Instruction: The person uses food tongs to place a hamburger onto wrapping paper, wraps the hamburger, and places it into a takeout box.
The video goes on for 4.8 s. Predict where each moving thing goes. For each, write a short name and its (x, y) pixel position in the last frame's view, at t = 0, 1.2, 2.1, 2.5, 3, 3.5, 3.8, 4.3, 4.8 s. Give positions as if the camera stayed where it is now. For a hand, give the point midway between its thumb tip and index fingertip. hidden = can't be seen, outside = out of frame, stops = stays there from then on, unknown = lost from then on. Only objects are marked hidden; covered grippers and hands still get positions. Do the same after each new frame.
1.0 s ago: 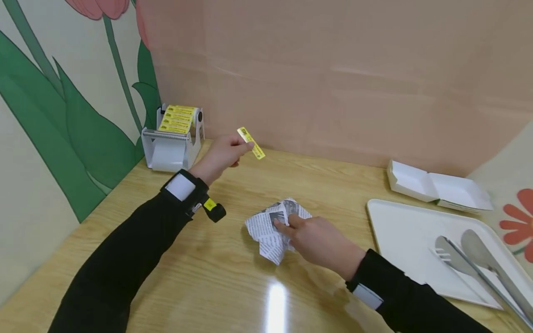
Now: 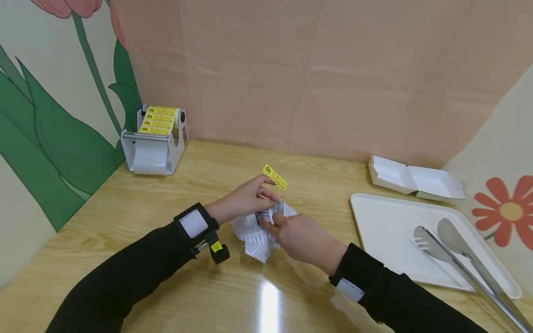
yellow label sticker: (276, 177) (244, 194) (260, 216) stops
hamburger wrapped in newsprint-pattern paper: (262, 229) (270, 205) stops
left hand: (287, 194) (257, 200) (273, 222) (277, 222) (282, 225) (283, 227) (284, 227) (283, 228) (279, 233)
right hand: (283, 228) (284, 210) stops

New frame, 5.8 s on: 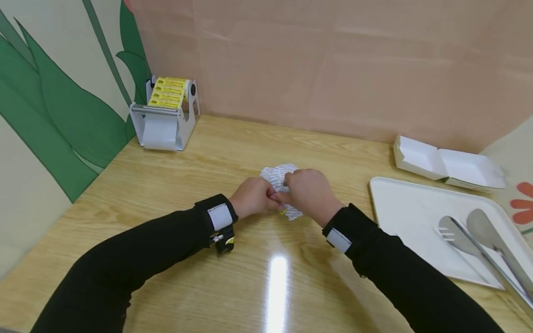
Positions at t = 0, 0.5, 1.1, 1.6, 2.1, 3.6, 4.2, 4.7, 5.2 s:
yellow label sticker: (282, 211) (279, 203) hidden hidden (290, 220) (284, 231) stops
hamburger wrapped in newsprint-pattern paper: (280, 186) (280, 186) (282, 186) (283, 186) (283, 199) (291, 214) stops
white and green clamshell takeout box: (446, 164) (446, 164) (446, 164) (446, 164) (446, 164) (446, 164) (446, 167) (420, 168) (415, 168)
left hand: (289, 209) (290, 213) (288, 208) (289, 207) (291, 198) (286, 221) stops
right hand: (297, 194) (299, 195) (299, 196) (300, 195) (298, 205) (399, 171) (403, 172) (388, 169) (386, 174)

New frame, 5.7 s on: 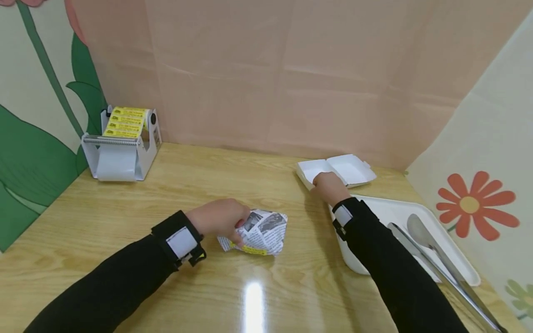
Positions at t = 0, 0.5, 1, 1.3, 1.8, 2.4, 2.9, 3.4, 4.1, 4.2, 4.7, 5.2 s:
yellow label sticker: (253, 251) (233, 252) (212, 241) (213, 242) (212, 238) (211, 236) (211, 235) (215, 229) (282, 288) (280, 292) (277, 303) (273, 292)
hamburger wrapped in newsprint-pattern paper: (259, 231) (240, 233) (218, 222) (218, 223) (216, 220) (214, 218) (213, 218) (216, 213) (284, 264) (282, 268) (279, 280) (278, 274)
white and green clamshell takeout box: (334, 172) (299, 180) (282, 202) (284, 205) (279, 238) (279, 252) (279, 252) (279, 252) (279, 252) (279, 252) (279, 252) (279, 241)
left hand: (254, 239) (235, 239) (213, 229) (214, 230) (212, 228) (215, 222) (224, 220) (227, 211) (287, 259) (288, 265) (286, 278) (284, 266)
right hand: (332, 191) (320, 210) (306, 227) (293, 200) (287, 228) (259, 219) (232, 220) (236, 213) (305, 264) (304, 269) (297, 281) (291, 269)

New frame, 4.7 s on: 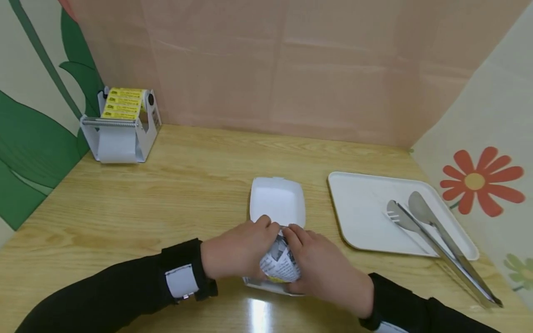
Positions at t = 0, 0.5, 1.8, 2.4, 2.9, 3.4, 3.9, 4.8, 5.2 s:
yellow label sticker: (277, 279) (273, 269) (259, 230) stops
hamburger wrapped in newsprint-pattern paper: (279, 258) (278, 252) (264, 214) stops
white and green clamshell takeout box: (277, 228) (277, 221) (267, 196) stops
left hand: (286, 256) (285, 245) (255, 206) (259, 215) (258, 216) (252, 224) (256, 219) (260, 214) (258, 213)
right hand: (297, 259) (291, 248) (308, 210) (306, 220) (302, 227) (303, 227) (301, 226) (300, 217) (300, 217)

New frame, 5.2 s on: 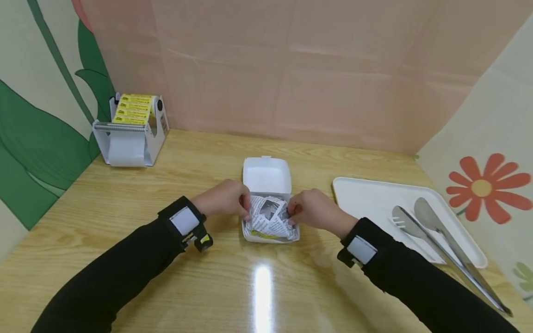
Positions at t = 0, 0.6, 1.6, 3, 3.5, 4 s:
left hand: (262, 216) (261, 208) (266, 202) (254, 201) (249, 204) (251, 211)
right hand: (304, 221) (304, 216) (304, 211) (309, 198) (304, 198) (302, 200)

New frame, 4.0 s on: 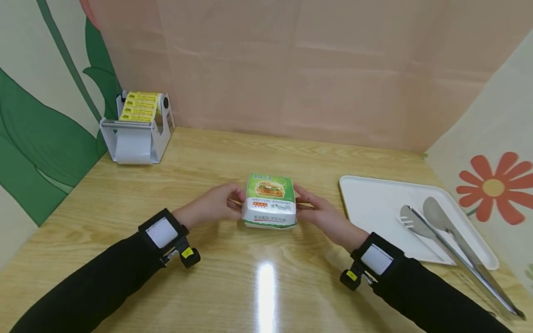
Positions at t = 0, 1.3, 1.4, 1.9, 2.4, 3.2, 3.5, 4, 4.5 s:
white and green clamshell takeout box: (270, 202) (274, 194) stops
left hand: (257, 210) (267, 193) (269, 188) (271, 182) (270, 186) stops
right hand: (308, 199) (311, 203) (314, 198) (318, 191) stops

